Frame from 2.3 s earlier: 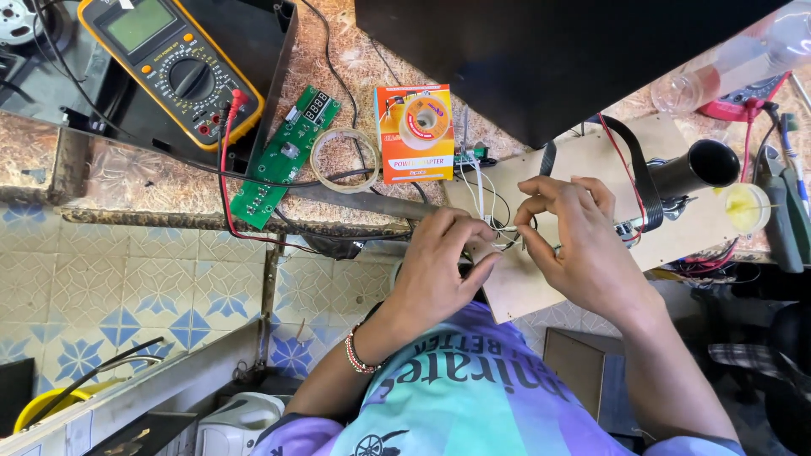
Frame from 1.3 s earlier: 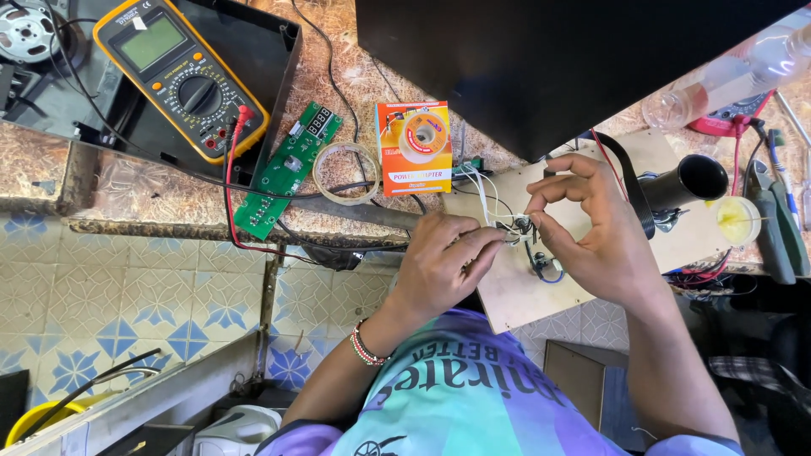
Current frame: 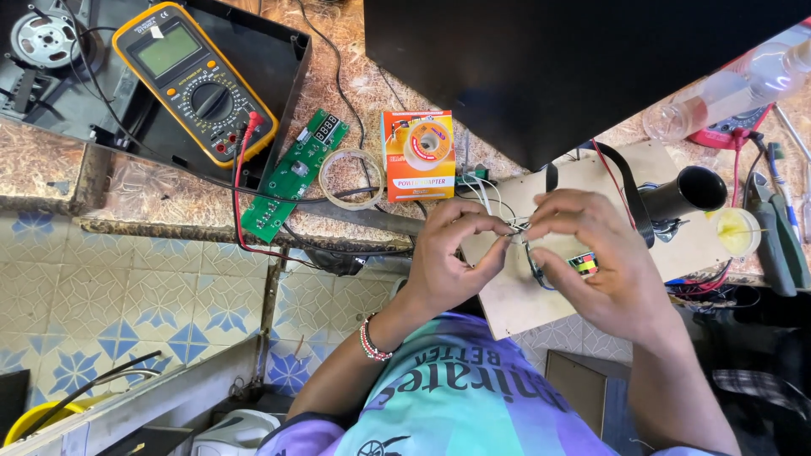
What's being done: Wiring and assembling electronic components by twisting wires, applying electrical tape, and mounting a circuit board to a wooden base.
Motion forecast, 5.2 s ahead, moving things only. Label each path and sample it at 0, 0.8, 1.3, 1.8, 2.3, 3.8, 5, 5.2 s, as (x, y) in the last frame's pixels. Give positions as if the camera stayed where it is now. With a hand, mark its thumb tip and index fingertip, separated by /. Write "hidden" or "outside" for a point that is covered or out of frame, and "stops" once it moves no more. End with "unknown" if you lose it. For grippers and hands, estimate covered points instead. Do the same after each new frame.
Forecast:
right hand: (532, 256)/(529, 232) (532, 248)/(512, 239) (531, 248)/(521, 235) (514, 247)/(520, 230) (509, 248)/(519, 231) (525, 246)/(519, 232) (519, 237)/(522, 231) (517, 235)/(519, 229)

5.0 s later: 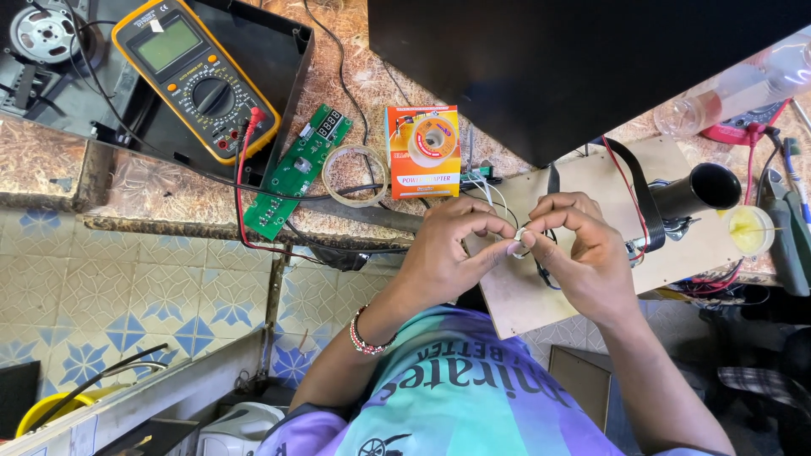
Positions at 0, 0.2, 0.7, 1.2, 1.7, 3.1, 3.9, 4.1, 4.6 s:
left hand: (519, 244)/(514, 236) (521, 248)/(513, 243) (518, 248)/(511, 243) (513, 248)/(510, 241) (508, 247)/(508, 240) (503, 238)/(504, 231) (501, 235)/(501, 228) (509, 240)/(502, 231) (505, 242)/(495, 239)
right hand: (525, 238)/(528, 231) (522, 236)/(525, 229) (524, 232)/(523, 227) (540, 256)/(538, 241) (523, 244)/(536, 239) (520, 225)/(520, 236) (520, 229)/(520, 226) (517, 230)/(522, 228) (515, 237)/(513, 217)

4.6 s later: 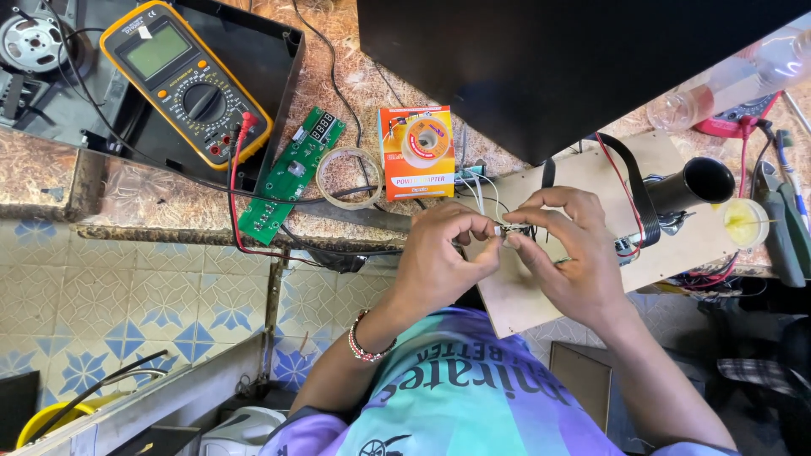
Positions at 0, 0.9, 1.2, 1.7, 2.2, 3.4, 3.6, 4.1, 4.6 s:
bunch of white wires: (499, 222) (506, 219) (516, 223) (529, 221) (515, 223) (506, 226) (504, 224) stops
left hand: (503, 240)/(493, 237) (503, 230)/(503, 219) (521, 248)/(512, 232) (526, 243)/(528, 240) (519, 248)/(519, 242) (511, 248)/(512, 244) (505, 245)/(507, 242) (510, 251)/(509, 234) (506, 237)/(503, 231)
right hand: (513, 234)/(510, 215) (537, 259)/(556, 235) (532, 247)/(571, 236) (549, 251)/(584, 229) (548, 242)/(535, 235) (527, 247)/(530, 244) (533, 234)/(531, 242) (521, 234)/(522, 244) (518, 235)/(517, 230)

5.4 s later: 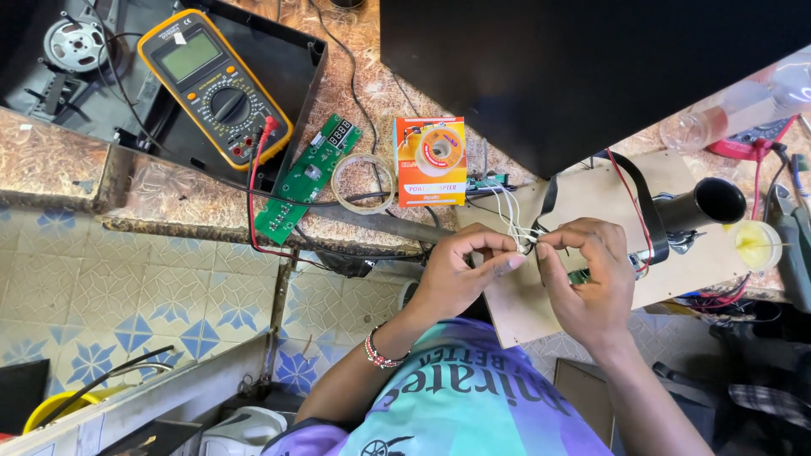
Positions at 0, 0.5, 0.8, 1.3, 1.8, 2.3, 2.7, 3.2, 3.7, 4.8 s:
wooden panel with circuit board: (611, 246) (611, 246) (611, 246) (611, 246) (611, 246) (693, 251) (670, 198) (639, 208) (626, 200) (649, 225)
bunch of white wires: (518, 231) (517, 238) (537, 231) stops
thick black power cable: (317, 204) (317, 204) (317, 204) (317, 204) (317, 204) (317, 204) (317, 204) (555, 279) (680, 268) (680, 268)
left hand: (523, 260)/(517, 251) (512, 257)/(507, 249) (496, 279)/(494, 263) (507, 271)/(510, 265) (524, 359)/(524, 324) (564, 314)/(549, 279) (550, 272)/(517, 280) (558, 307)/(556, 286) (448, 303)/(454, 293) (494, 260)/(536, 212)
right hand: (545, 242)/(545, 239) (594, 253)/(581, 241) (608, 270)/(588, 254) outside (671, 314)/(679, 284) (760, 278)/(768, 259) (765, 209)/(766, 191) (707, 233)/(727, 211) (703, 222)/(721, 195) (701, 223)/(717, 211)

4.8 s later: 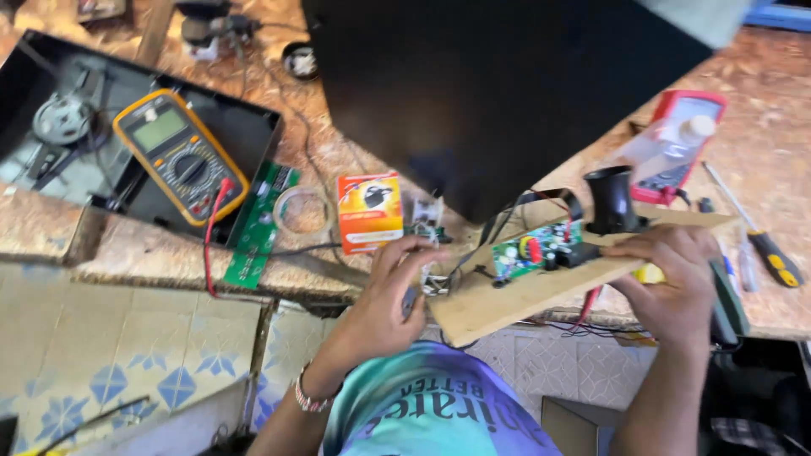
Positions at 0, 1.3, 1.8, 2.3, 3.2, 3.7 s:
wooden panel with circuit board: (570, 263) (573, 210) (617, 222) (581, 266) (530, 256) (547, 266)
thick black power cable: (304, 248) (304, 248) (304, 248) (304, 248) (304, 248) (369, 280)
left hand: (417, 299)/(447, 257) (438, 298)/(429, 274) (470, 305)/(470, 294) (489, 340)/(496, 317) (258, 247)/(298, 230) (367, 289)/(350, 276)
right hand: (601, 262)/(613, 251) (537, 288)/(544, 274) (572, 230)/(574, 230) (615, 313)/(619, 306) (478, 308)/(477, 268) (498, 310)/(503, 286)

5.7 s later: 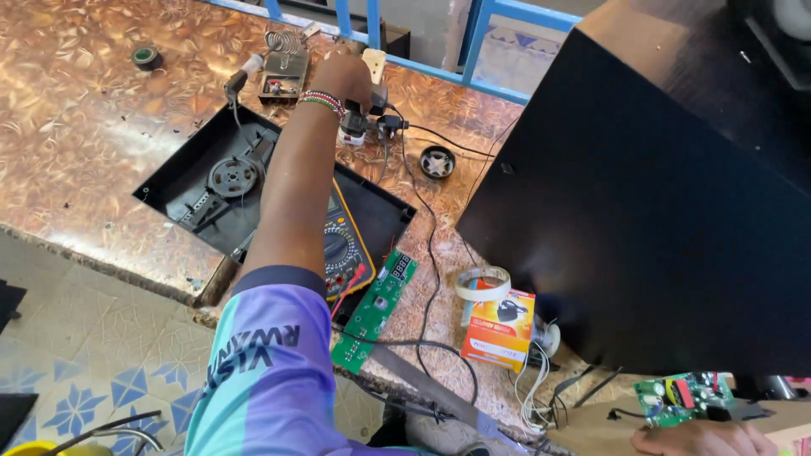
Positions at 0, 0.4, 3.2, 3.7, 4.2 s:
wooden panel with circuit board: (691, 424) (679, 406) hidden hidden (678, 420)
black power adapter: (356, 117) (365, 95) hidden (97, 137) (101, 182)
right hand: (701, 441)/(698, 427) (662, 399)/(683, 387) unknown

